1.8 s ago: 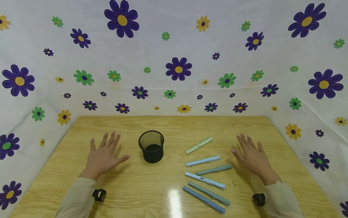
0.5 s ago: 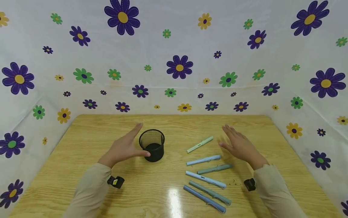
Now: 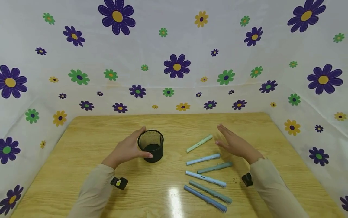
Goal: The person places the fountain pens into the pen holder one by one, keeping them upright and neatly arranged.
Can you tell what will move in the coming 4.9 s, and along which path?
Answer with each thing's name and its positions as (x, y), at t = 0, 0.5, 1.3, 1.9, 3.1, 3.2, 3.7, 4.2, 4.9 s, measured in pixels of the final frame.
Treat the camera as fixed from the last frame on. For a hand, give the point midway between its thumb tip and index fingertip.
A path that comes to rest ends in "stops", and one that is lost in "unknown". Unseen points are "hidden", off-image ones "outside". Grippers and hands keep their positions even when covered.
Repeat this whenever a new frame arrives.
right hand: (216, 133) (215, 135) (207, 139) (205, 139) (206, 141) (206, 141) (205, 139) (203, 138) (200, 133)

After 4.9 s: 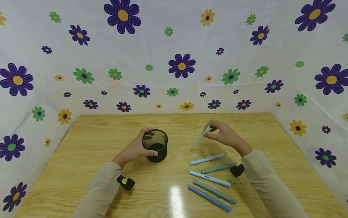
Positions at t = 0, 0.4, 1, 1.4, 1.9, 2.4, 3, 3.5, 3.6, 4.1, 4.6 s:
pale green fountain pen: (201, 137) (199, 133) (190, 127) (184, 125) (175, 126) (170, 129) (160, 143) stops
right hand: (204, 133) (201, 129) (192, 122) (186, 120) (177, 121) (172, 123) (177, 121) (191, 127) (194, 128) (204, 138) (209, 148)

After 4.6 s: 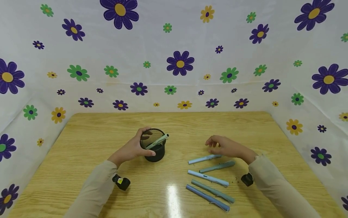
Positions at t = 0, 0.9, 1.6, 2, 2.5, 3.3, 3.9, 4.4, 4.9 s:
light blue fountain pen: (205, 159) (205, 159) (205, 158) (206, 157) (207, 156) (208, 150) (208, 148) (209, 141) (205, 134)
right hand: (208, 147) (212, 156) (214, 156) (215, 155) (216, 152) (216, 146) (214, 143) (213, 136) (208, 130)

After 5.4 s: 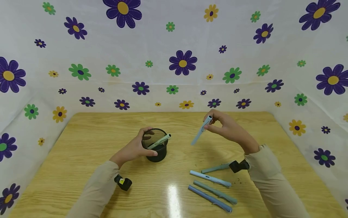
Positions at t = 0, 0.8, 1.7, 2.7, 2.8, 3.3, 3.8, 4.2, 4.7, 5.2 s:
light blue fountain pen: (202, 130) (182, 128) (164, 134) (152, 143) stops
right hand: (205, 125) (184, 122) (165, 127) (176, 129) (178, 130) (190, 133) (203, 142) (214, 151) (225, 161) (232, 164)

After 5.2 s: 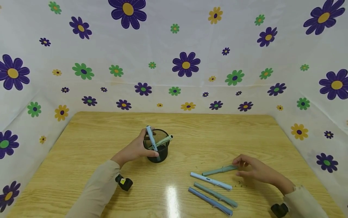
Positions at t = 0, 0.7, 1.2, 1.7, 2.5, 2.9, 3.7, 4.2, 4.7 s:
dark green fountain pen: (220, 170) (220, 170) (220, 171) (220, 171) (223, 168) (223, 165) (227, 160) (226, 153) (221, 146)
right hand: (233, 166) (232, 166) (229, 167) (229, 167) (232, 164) (234, 161) (232, 154) (231, 149) (225, 142)

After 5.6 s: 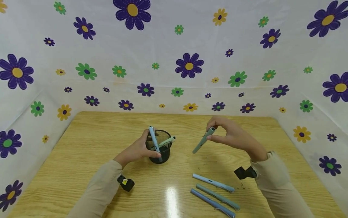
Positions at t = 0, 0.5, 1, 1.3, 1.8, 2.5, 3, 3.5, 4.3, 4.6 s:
dark green fountain pen: (204, 140) (195, 138) (184, 135) (177, 135) (172, 135) (168, 142) (154, 147) stops
right hand: (207, 135) (198, 132) (187, 130) (180, 129) (175, 129) (170, 131) (177, 131) (189, 135) (204, 149) (212, 159)

